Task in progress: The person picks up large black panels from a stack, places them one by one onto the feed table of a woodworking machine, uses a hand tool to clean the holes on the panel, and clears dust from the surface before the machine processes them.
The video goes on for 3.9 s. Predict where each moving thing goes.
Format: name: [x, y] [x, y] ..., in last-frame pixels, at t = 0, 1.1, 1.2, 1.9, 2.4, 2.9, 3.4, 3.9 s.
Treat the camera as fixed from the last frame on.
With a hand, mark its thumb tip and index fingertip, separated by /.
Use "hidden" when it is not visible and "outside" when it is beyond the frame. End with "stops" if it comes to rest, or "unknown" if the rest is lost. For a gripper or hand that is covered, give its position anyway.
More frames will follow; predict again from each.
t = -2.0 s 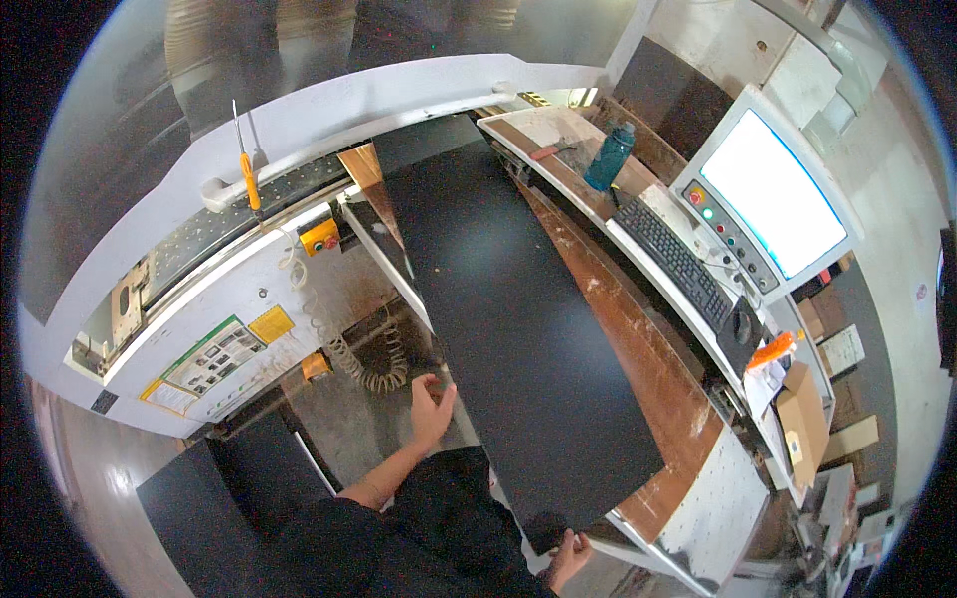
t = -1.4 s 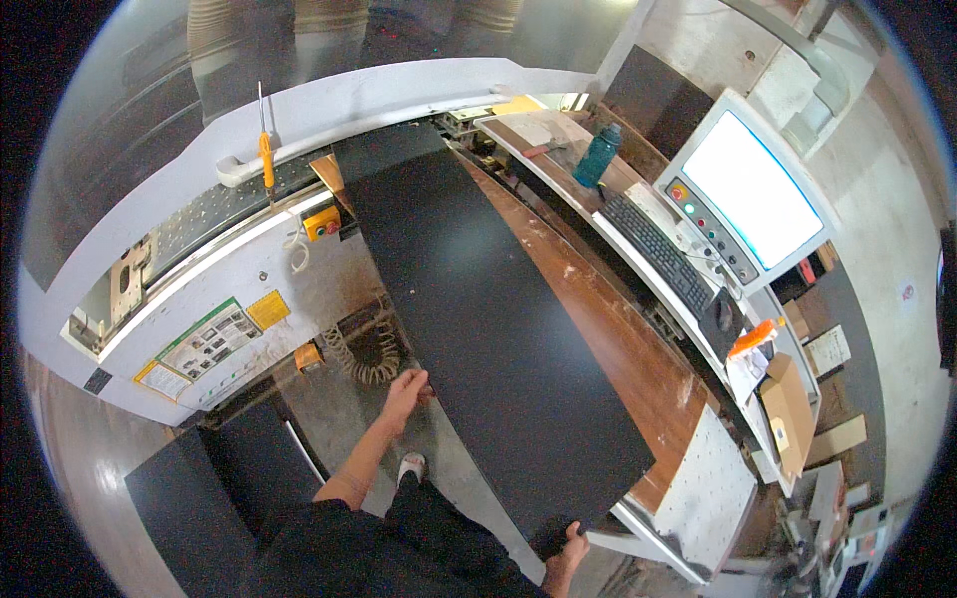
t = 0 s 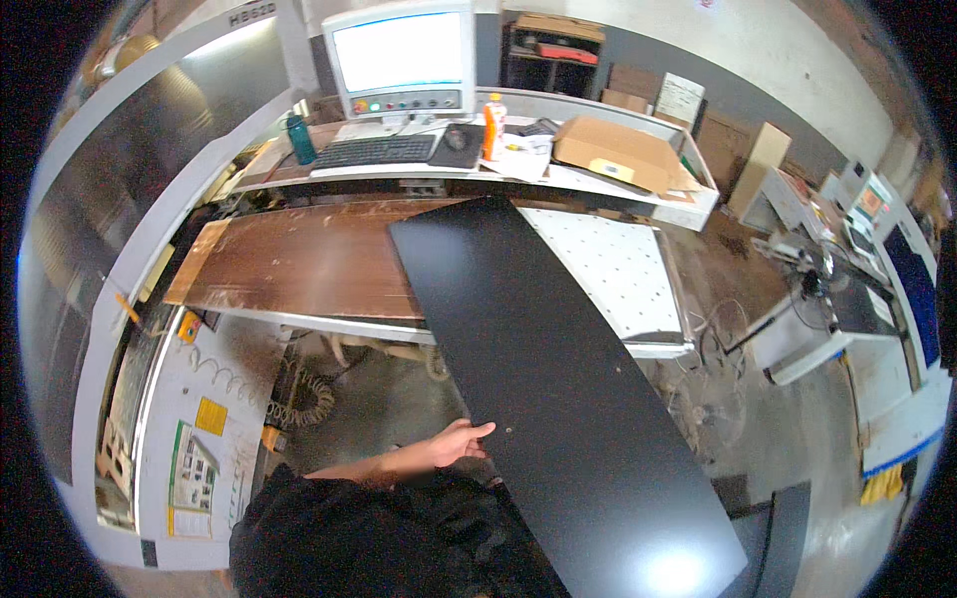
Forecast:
large black panel: [553, 389] [611, 364] [610, 350] [615, 518] stops
left hand: [491, 423]/[494, 431] [469, 427]/[465, 414] [426, 439]/[420, 427] [337, 471]/[336, 476] [373, 543]/[381, 546] [374, 511]/[377, 518] [491, 495]/[499, 494] [479, 526]/[484, 523]
right hand: outside [599, 561]/[586, 569] [602, 542]/[594, 550] [353, 329]/[344, 306] [305, 315]/[300, 297] [293, 301]/[290, 284] [247, 369]/[244, 359] [318, 520]/[313, 521]

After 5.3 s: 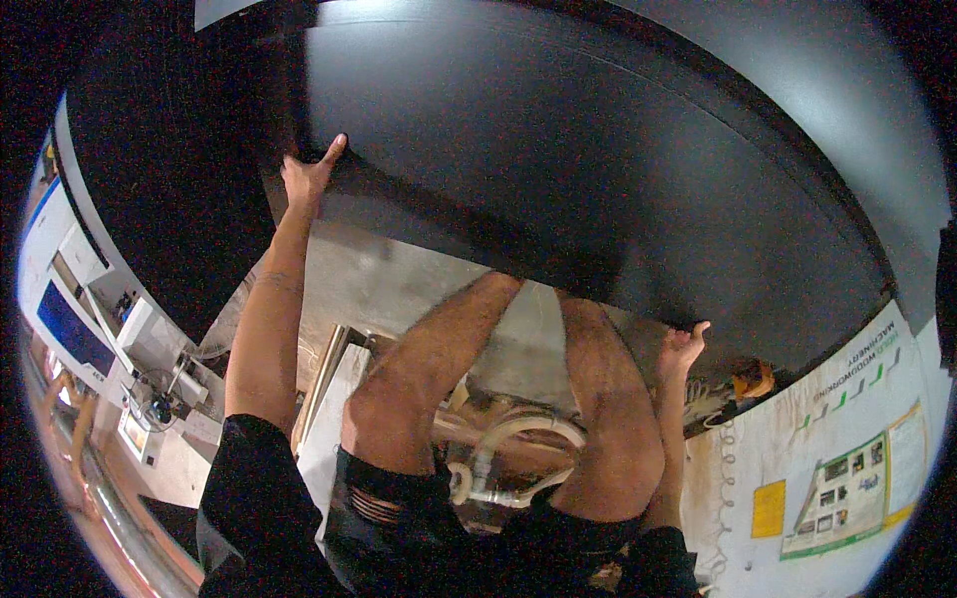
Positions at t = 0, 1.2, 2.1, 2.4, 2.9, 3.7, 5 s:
large black panel: [546, 172] hidden outside outside outside outside outside
right hand: [710, 319]/[691, 319] [653, 579]/[660, 558] outside outside outside outside [398, 551]/[394, 553]

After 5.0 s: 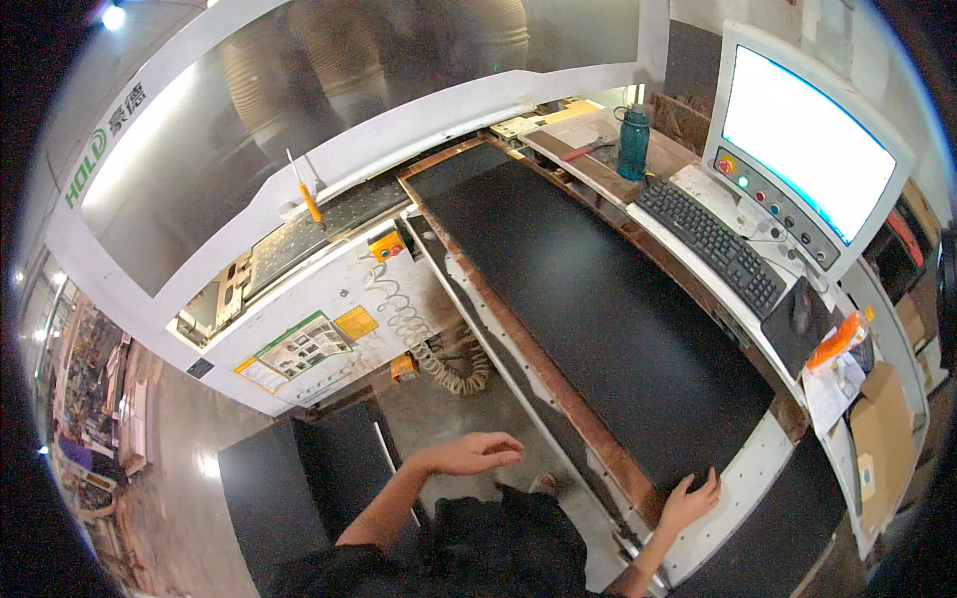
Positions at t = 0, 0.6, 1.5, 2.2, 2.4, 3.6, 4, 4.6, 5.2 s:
large black panel: [606, 306] [595, 280] [565, 281] [562, 279] [566, 273] [559, 271] [581, 279] stops
left hand: [514, 456]/[518, 452] [509, 301]/[505, 290] [484, 238]/[459, 228] [470, 235]/[455, 219] [470, 231]/[456, 217] [458, 218]/[453, 209] [458, 219]/[458, 211] [473, 227]/[476, 223] [476, 251]/[476, 241]
right hand: [695, 480]/[715, 470] [706, 488]/[722, 488] [665, 509]/[688, 531] [665, 529]/[699, 536] [661, 525]/[697, 532] [641, 482]/[685, 489] [645, 484]/[681, 493] [655, 482]/[669, 498] [635, 481]/[662, 491]

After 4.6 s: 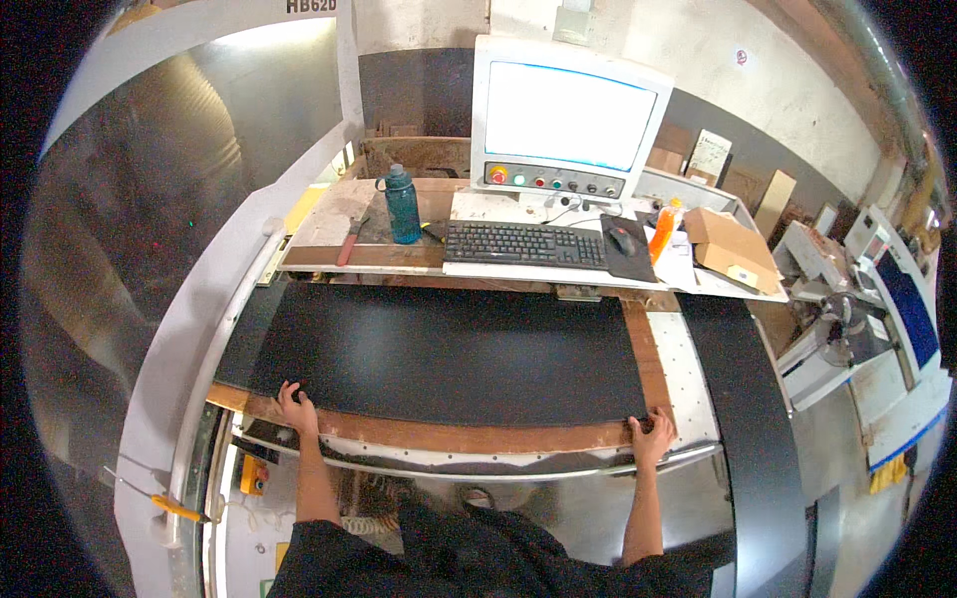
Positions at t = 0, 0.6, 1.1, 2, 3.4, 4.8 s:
large black panel: [441, 351] [442, 354] [407, 367] stops
left hand: [298, 392]/[298, 386] [331, 413]/[321, 403] [418, 429]/[407, 426] [448, 443]/[443, 442] [447, 440]/[436, 441] [455, 439]/[447, 437]
right hand: [632, 418]/[650, 414] [622, 432]/[643, 417] [629, 438]/[636, 422] [677, 422]/[677, 414] [681, 424]/[683, 419] [685, 420]/[684, 416]

